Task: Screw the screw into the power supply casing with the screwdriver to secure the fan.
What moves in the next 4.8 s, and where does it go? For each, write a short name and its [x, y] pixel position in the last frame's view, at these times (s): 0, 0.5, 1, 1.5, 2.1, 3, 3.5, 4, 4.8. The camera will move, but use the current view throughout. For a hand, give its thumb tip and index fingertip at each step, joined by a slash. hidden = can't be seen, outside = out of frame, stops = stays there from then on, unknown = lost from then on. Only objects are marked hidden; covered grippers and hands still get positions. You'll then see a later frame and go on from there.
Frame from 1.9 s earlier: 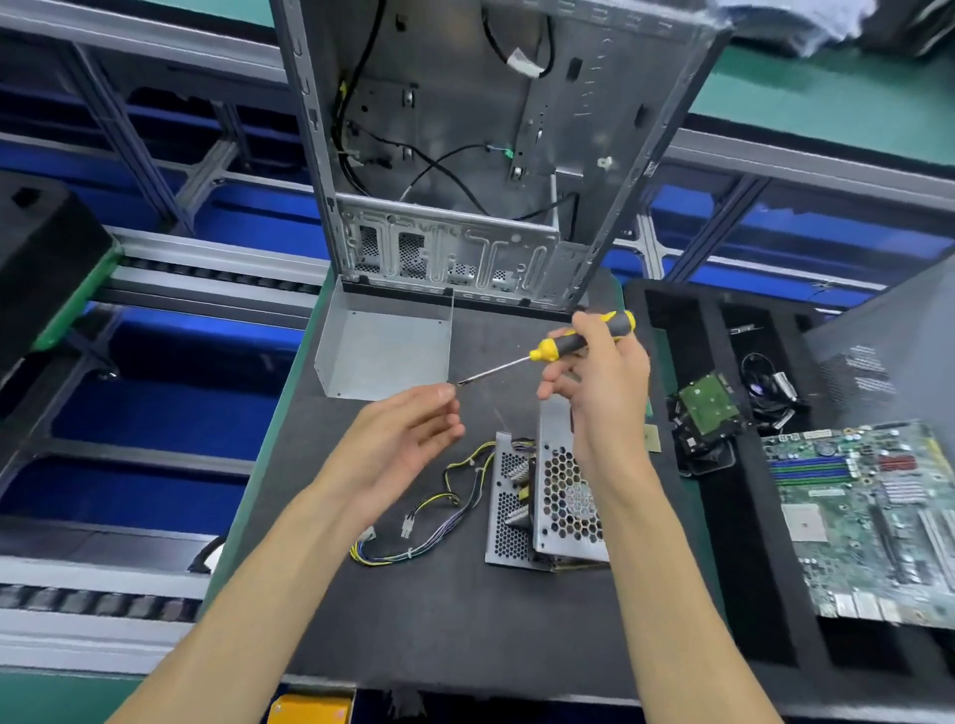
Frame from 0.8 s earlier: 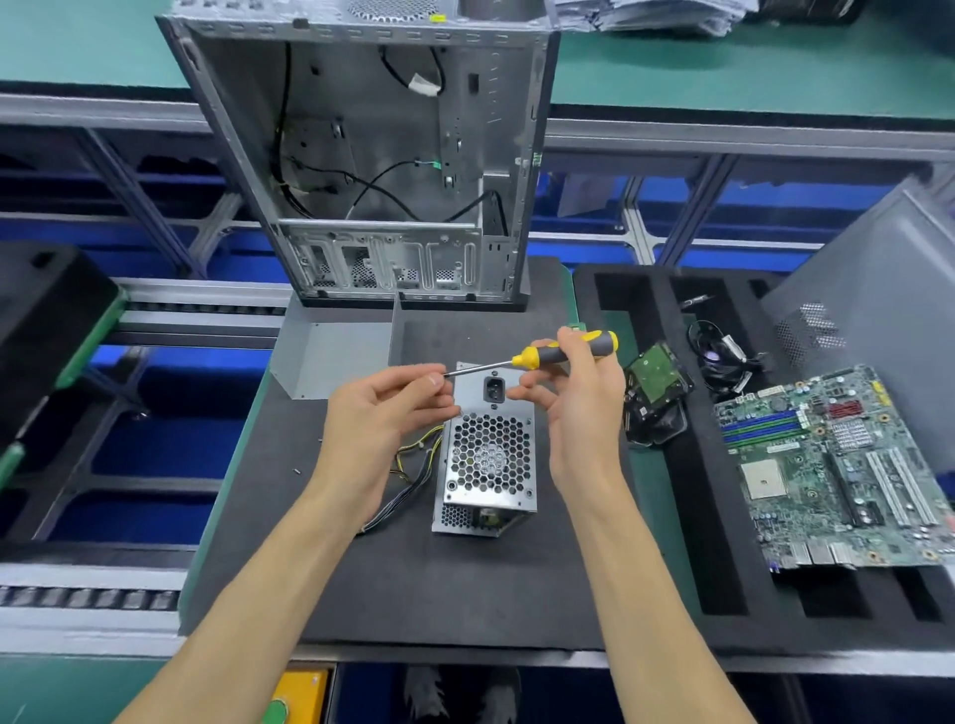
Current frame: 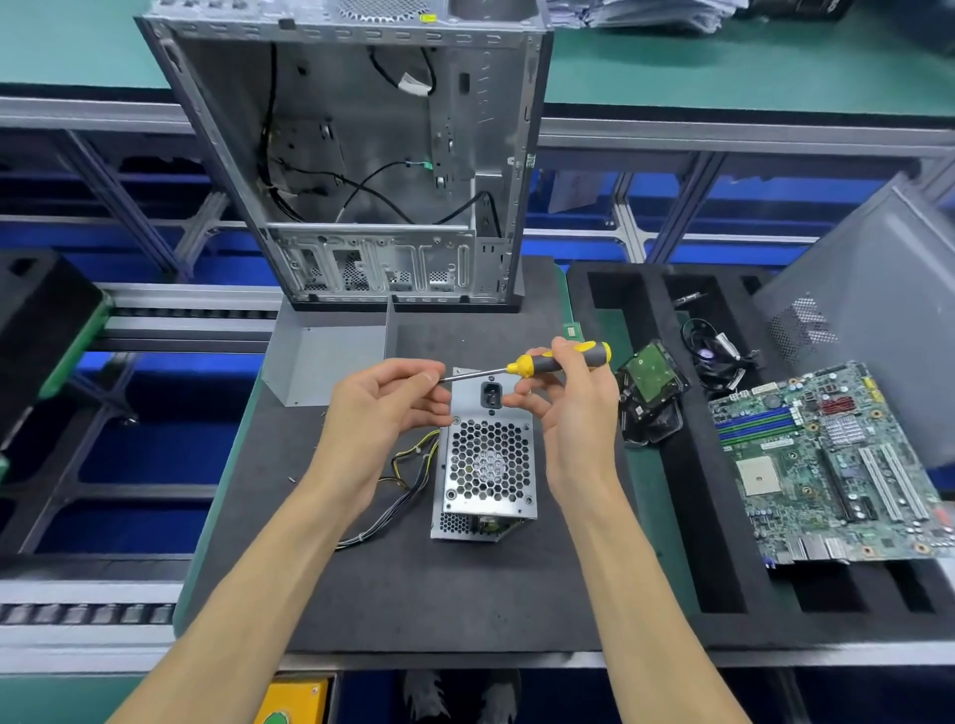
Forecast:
yellow and black screwdriver: [525, 364] [562, 372] [541, 364] [551, 365] [536, 382] [531, 364] [505, 370] [464, 364] [447, 359]
small dark screw: [443, 379] [475, 374] [461, 397] [467, 398] [452, 399] [459, 416] stops
left hand: [431, 378]/[444, 373] [441, 396]/[429, 413] [462, 449]/[468, 437] [457, 453]/[469, 453] [467, 449]/[488, 433] [465, 447]/[491, 430] [467, 446]/[490, 429] [467, 444]/[491, 435] [462, 448]/[486, 436]
right hand: [552, 341]/[543, 355] [586, 358]/[582, 366] [569, 335]/[567, 346] [581, 337]/[578, 346] [554, 361]/[551, 371] [551, 329]/[557, 342] [510, 333]/[518, 343] [471, 335]/[426, 295] [453, 312]/[415, 294]

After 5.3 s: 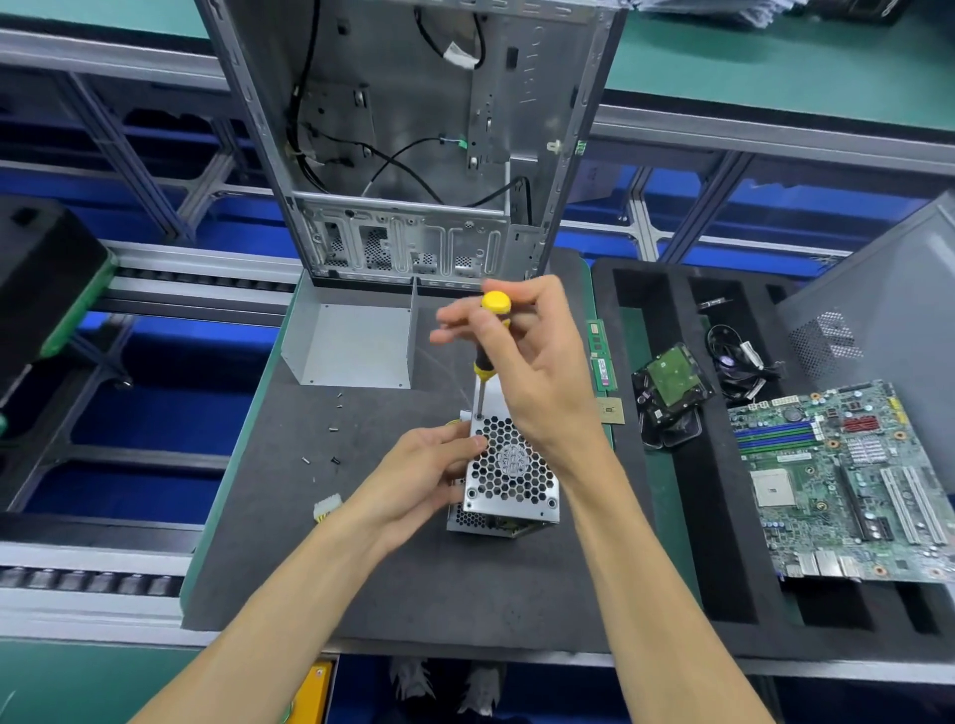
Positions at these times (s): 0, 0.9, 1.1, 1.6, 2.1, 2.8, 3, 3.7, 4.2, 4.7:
yellow and black screwdriver: [485, 361] [472, 377] [491, 386] [500, 367] [401, 365] [391, 340] [426, 323] [568, 355] [607, 367] [610, 393]
small dark screw: [336, 460] [336, 460] [336, 460] [336, 460] [350, 430] [371, 388] [377, 375] [482, 383] [518, 389] [532, 421]
left hand: [490, 443]/[513, 435] [482, 445]/[502, 439] [477, 449]/[498, 442] [457, 443]/[473, 438] [324, 445]/[335, 438] [327, 424]/[334, 430] [373, 394]/[376, 385] [476, 384]/[483, 378] [515, 391]/[519, 385] [527, 427]/[532, 423]
right hand: [476, 307]/[479, 296] [457, 331]/[459, 303] [482, 328]/[516, 327] [562, 301]/[539, 321] [461, 297]/[432, 318] [443, 276]/[418, 295] [486, 259]/[458, 276] [660, 305]/[625, 319] [707, 319]/[674, 337] [702, 342]/[673, 362]

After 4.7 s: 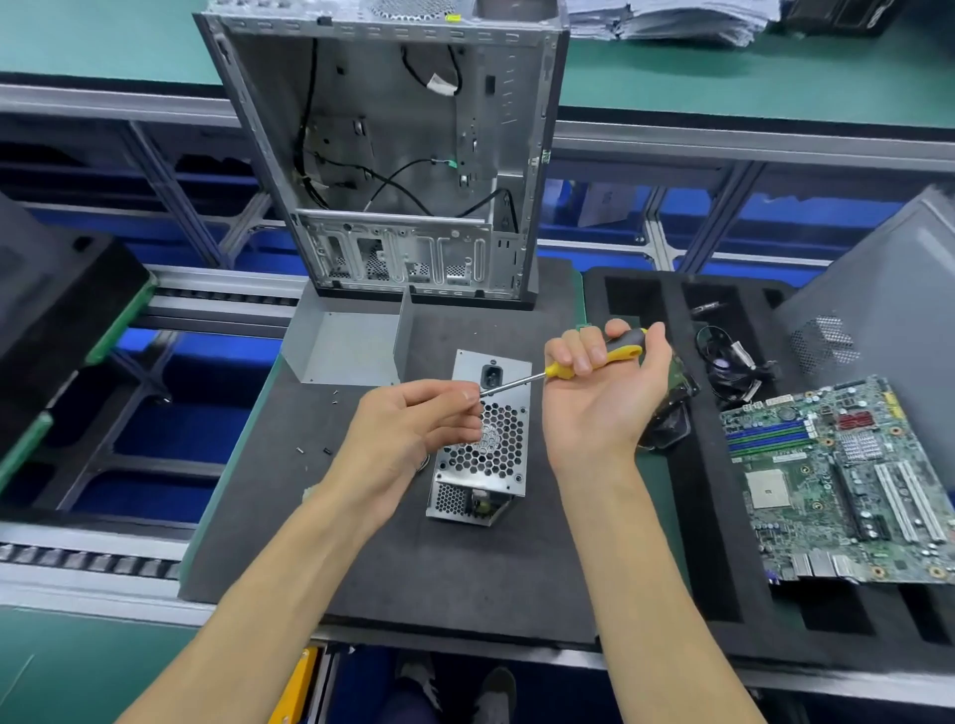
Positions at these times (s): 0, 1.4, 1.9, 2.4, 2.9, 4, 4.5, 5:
yellow and black screwdriver: [558, 370] [593, 423] [585, 424] [580, 424] [573, 425] [535, 432] [549, 442] [526, 448]
small dark screw: [480, 394] [523, 490] [520, 488] [523, 490] [527, 492] [519, 496] [522, 508] [510, 508]
left hand: [474, 398]/[481, 397] [475, 468]/[476, 474] [477, 471]/[484, 473] [478, 473]/[478, 475] [477, 470]/[477, 473] [475, 472]/[474, 477] [478, 472]/[479, 474] [468, 474]/[470, 479]
right hand: [644, 321]/[611, 337] [638, 358]/[593, 398] [626, 360]/[584, 400] [618, 362]/[581, 400] [607, 358]/[557, 399] [525, 377]/[537, 374] [550, 334]/[549, 430] [504, 403]/[547, 394]

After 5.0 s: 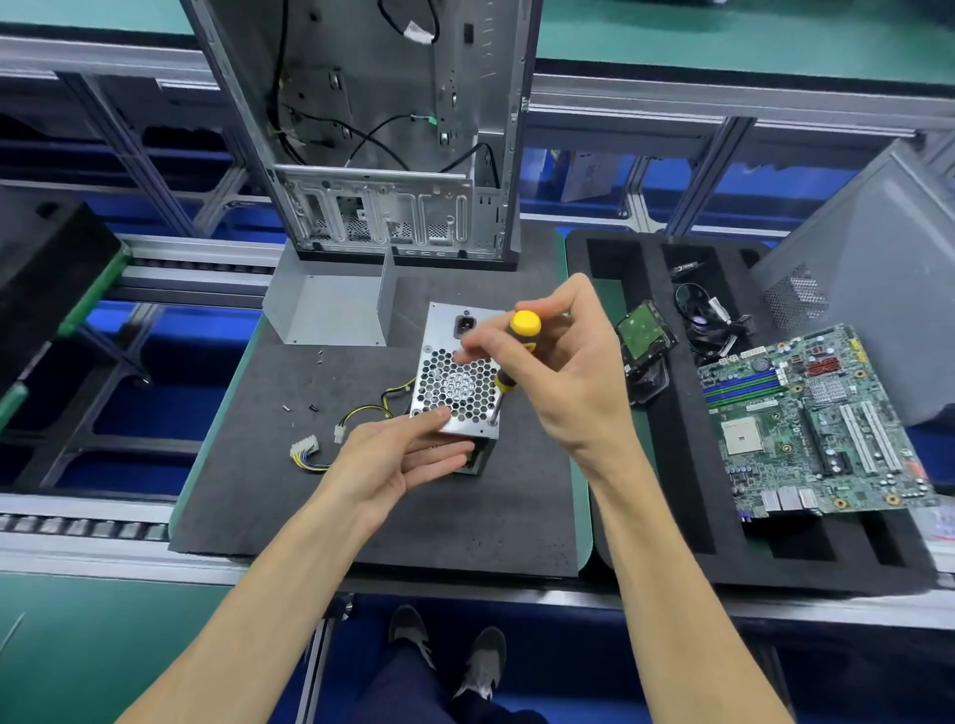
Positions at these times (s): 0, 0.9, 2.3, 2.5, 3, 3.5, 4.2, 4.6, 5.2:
yellow and black screwdriver: [507, 373] [481, 352] [357, 291] [394, 278] [506, 283] [533, 311] [494, 334] [461, 335] [408, 342]
small dark screw: [313, 408] [313, 408] hidden [347, 342] [425, 319] [449, 337] [422, 393] [411, 393] hidden
left hand: [453, 414]/[455, 422] [451, 414]/[455, 424] [312, 397]/[313, 398] [331, 342]/[340, 331] [416, 319]/[423, 310] [444, 343]/[449, 337] [421, 411]/[426, 413] stops
right hand: [486, 331]/[527, 320] [463, 300]/[464, 288] [390, 227]/[380, 237] [436, 216]/[424, 227] [571, 225]/[556, 236] [610, 259]/[594, 276] [553, 264]/[512, 299] [490, 271]/[458, 304] [395, 284]/[393, 289]

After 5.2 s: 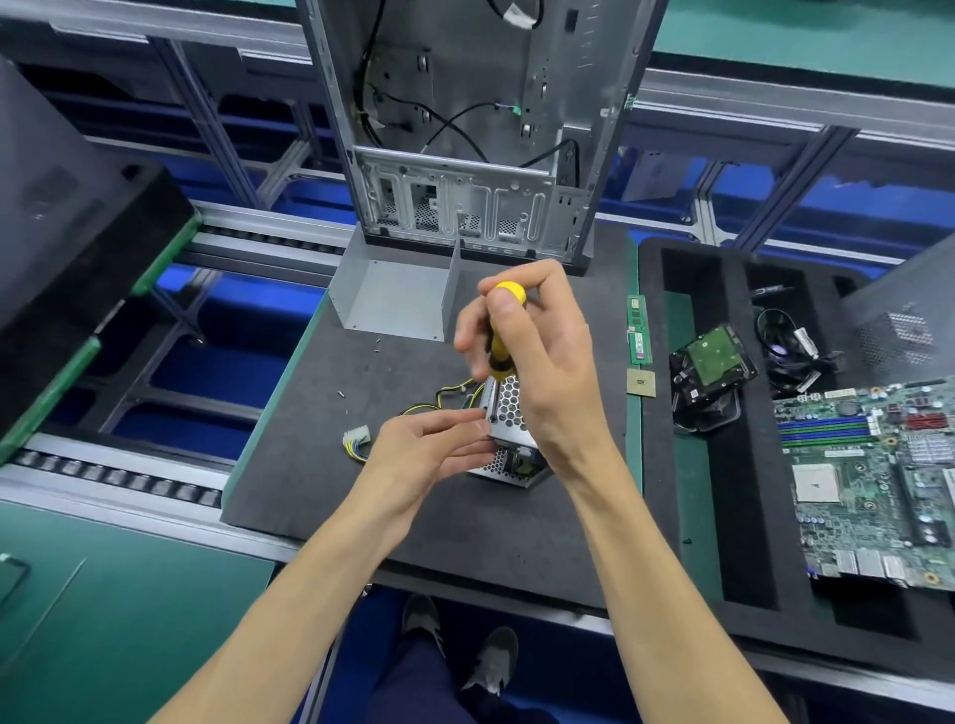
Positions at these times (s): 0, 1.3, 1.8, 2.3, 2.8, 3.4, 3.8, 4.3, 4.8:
yellow and black screwdriver: [500, 358] [492, 366] [488, 360] [508, 376] [500, 373] [494, 372] [489, 370] [512, 364] [534, 358]
silver power supply with fan grille and cables: [518, 399] [510, 404] [514, 405] [515, 407] [522, 409] [528, 402] [525, 403] [533, 408] [536, 407]
left hand: [486, 426]/[486, 419] [468, 428]/[473, 419] [470, 427]/[474, 421] [468, 427]/[475, 425] [446, 306]/[444, 317] [506, 353]/[511, 343] [560, 336]/[455, 346] [519, 343]/[520, 347] [469, 365]/[472, 380]
right hand: [494, 295]/[490, 300] [505, 283]/[450, 309] [495, 269]/[461, 332] [460, 328]/[510, 325] [438, 351]/[473, 388] [445, 444]/[444, 396] [457, 413]/[446, 401] [498, 388]/[500, 381] [509, 319]/[524, 379]

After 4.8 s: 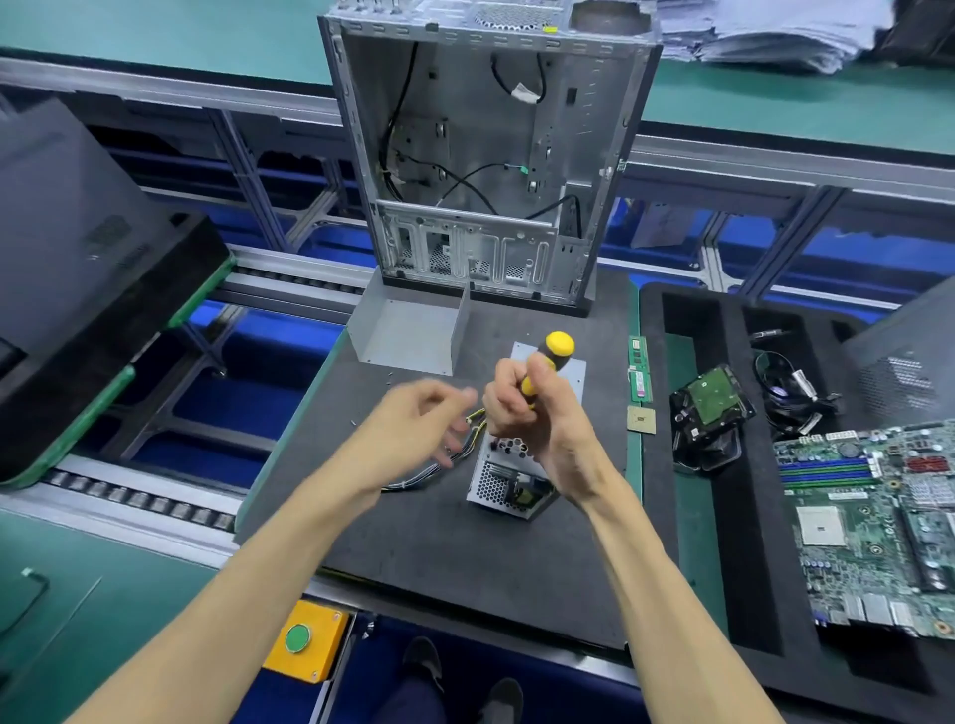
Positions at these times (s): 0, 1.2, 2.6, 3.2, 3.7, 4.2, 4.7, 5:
yellow and black screwdriver: [527, 388] [509, 390] [494, 388] [488, 397] [487, 400] [492, 396] [489, 414] [496, 405]
silver power supply with fan grille and cables: [528, 433] [529, 434] [527, 439] [525, 441] [522, 441] [526, 440] [514, 447] [510, 443]
left hand: [472, 396]/[475, 410] [489, 465]/[504, 469] [486, 465]/[507, 468] [487, 464]/[499, 469] [484, 466]/[497, 470] [488, 463]/[498, 468] [476, 469]/[485, 476] [482, 462]/[490, 472]
right hand: [503, 352]/[519, 408] [521, 304]/[496, 358] [496, 319]/[463, 317] [483, 347]/[483, 333] [459, 355]/[497, 341] [483, 351]/[461, 320] [465, 350]/[522, 371] [485, 332]/[523, 362]

